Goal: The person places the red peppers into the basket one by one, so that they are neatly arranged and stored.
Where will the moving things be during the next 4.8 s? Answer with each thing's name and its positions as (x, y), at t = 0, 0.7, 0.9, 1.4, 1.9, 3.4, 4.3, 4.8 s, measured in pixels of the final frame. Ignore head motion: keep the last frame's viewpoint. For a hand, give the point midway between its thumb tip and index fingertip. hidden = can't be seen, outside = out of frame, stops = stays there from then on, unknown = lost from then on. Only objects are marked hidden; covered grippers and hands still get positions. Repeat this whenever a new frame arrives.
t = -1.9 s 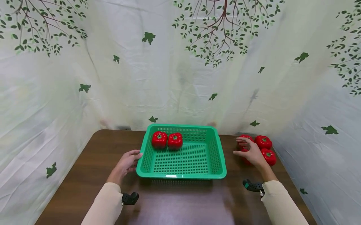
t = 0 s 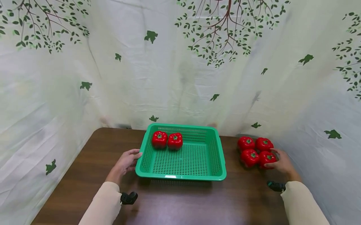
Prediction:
red bell pepper: (267, 160) (268, 159) (268, 159) (269, 161) (272, 163) (276, 157) (266, 150) (257, 148)
right hand: (262, 157) (264, 159) (264, 160) (266, 162) (268, 163) (271, 156) (261, 149) (252, 146)

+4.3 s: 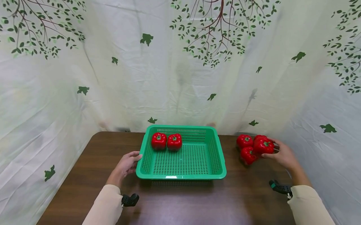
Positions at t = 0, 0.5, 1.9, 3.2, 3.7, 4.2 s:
red bell pepper: (263, 146) (254, 145) (230, 140) (211, 137) (206, 138) (202, 139)
right hand: (258, 146) (249, 143) (227, 140) (207, 136) (202, 137) (198, 138)

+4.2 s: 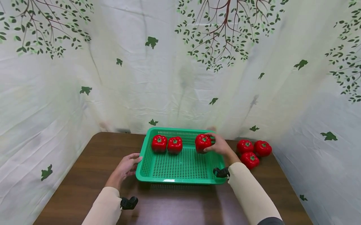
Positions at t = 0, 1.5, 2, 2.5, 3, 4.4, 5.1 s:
red bell pepper: (203, 143) (190, 144) stops
right hand: (199, 142) (186, 143) (186, 143) (186, 143) (193, 142) (220, 147) (239, 152)

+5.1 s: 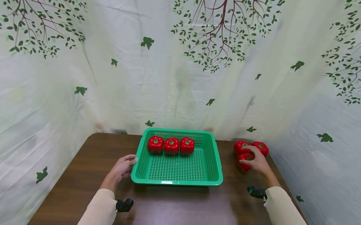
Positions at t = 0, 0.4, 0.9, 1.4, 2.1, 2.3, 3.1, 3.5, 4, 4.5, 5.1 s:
red bell pepper: (246, 161) (246, 162) (246, 161) (247, 163) (247, 166) (247, 166) (243, 162) (241, 160) (238, 155) (235, 150) (226, 148)
right hand: (236, 153) (238, 158) (239, 161) (241, 163) (243, 166) (244, 166) (237, 162) (235, 158) (234, 153) (231, 147) (222, 146)

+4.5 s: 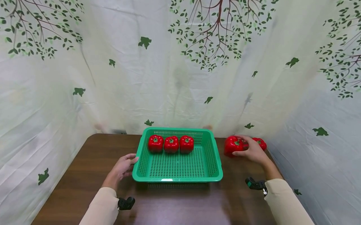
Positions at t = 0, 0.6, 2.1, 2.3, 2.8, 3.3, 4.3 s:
red bell pepper: (234, 146) (225, 145) (193, 149) (189, 149) (178, 152) (169, 153) (157, 156)
right hand: (229, 144) (221, 143) (187, 147) (183, 147) (172, 150) (164, 152) (153, 154)

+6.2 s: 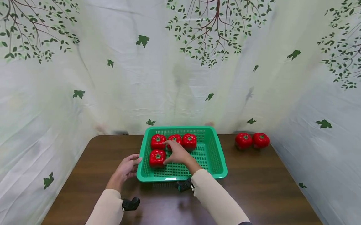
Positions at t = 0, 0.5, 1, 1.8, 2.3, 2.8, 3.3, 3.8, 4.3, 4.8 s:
right hand: (158, 153) (168, 151) (183, 151) (206, 144) (224, 140) (234, 138) (236, 139) (236, 141) stops

